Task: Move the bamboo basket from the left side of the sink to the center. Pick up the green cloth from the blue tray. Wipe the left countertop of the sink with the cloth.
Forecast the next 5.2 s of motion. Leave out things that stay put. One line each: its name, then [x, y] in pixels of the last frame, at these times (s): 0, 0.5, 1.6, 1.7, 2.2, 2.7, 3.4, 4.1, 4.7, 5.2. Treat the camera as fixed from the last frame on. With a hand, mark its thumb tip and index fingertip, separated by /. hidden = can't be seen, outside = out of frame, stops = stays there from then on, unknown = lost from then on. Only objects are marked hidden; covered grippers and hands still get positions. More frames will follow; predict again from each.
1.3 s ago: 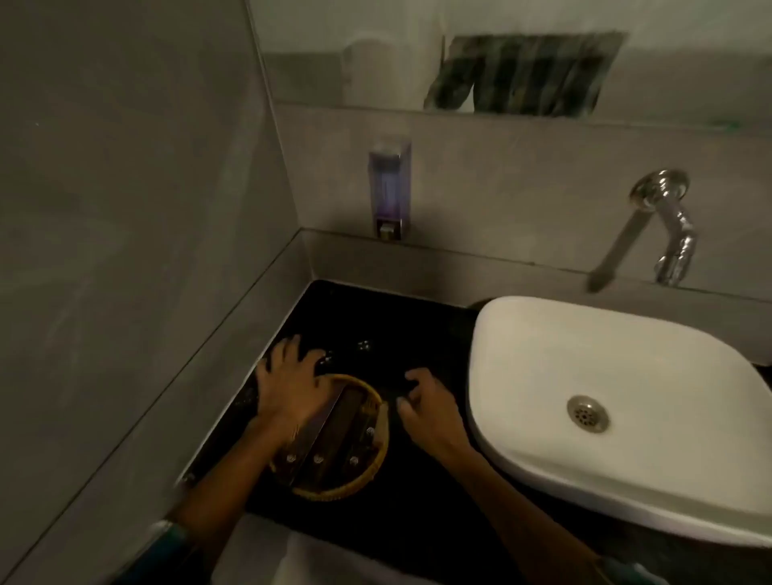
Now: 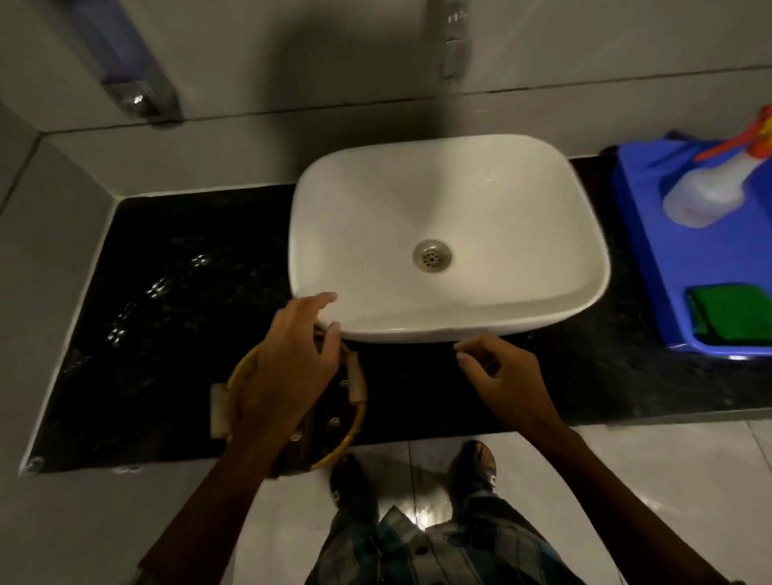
folded green cloth: [731, 314] [691, 301] [491, 228] [336, 256] [3, 420] [13, 389] [72, 338] [149, 302] [6, 404] [178, 259]
left hand: [345, 324]/[340, 295] [666, 314]/[674, 303] [445, 238]/[437, 239] [332, 252]/[323, 235] [47, 431]/[27, 424] [16, 474]/outside [15, 475]/outside [49, 399]/[31, 386] [2, 442]/outside [49, 398]/[30, 387]
right hand: [462, 355]/[460, 350] [697, 303]/[683, 279] [516, 213]/[474, 215] [398, 223]/[378, 219] [71, 380]/[60, 343] [38, 406]/[36, 368] [73, 361]/[74, 327] [150, 318]/[153, 286] [28, 430]/outside [171, 274]/[177, 249]

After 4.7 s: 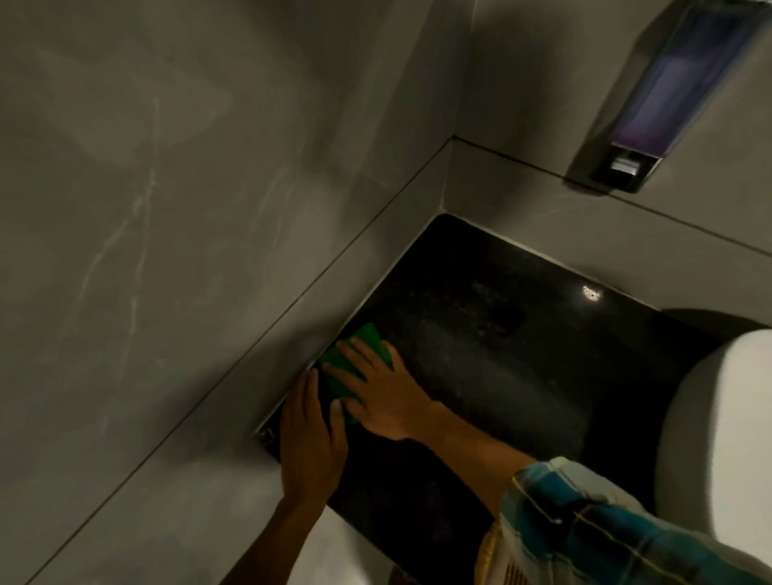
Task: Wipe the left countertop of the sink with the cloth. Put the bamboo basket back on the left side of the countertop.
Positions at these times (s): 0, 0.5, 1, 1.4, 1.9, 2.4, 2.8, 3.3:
round bamboo basket with toiletries: [513, 569] [513, 569] [513, 569] [513, 569] [513, 569] outside [479, 504] [427, 412]
folded green cloth: [355, 365] [554, 326] [387, 328] [522, 295] [551, 348] [553, 356] stops
left hand: [337, 401]/[315, 373] [381, 383]/[364, 352] [371, 381]/[349, 348] [371, 381]/[349, 347] [375, 380]/[352, 350] [515, 557]/[497, 541] [437, 447]/[431, 436] [385, 361]/[376, 371]
right hand: [345, 395]/[332, 359] [532, 332]/[548, 307] [376, 347]/[366, 318] [501, 296]/[513, 272] [515, 353]/[546, 322] outside outside/[611, 535] [523, 418]/[531, 407]

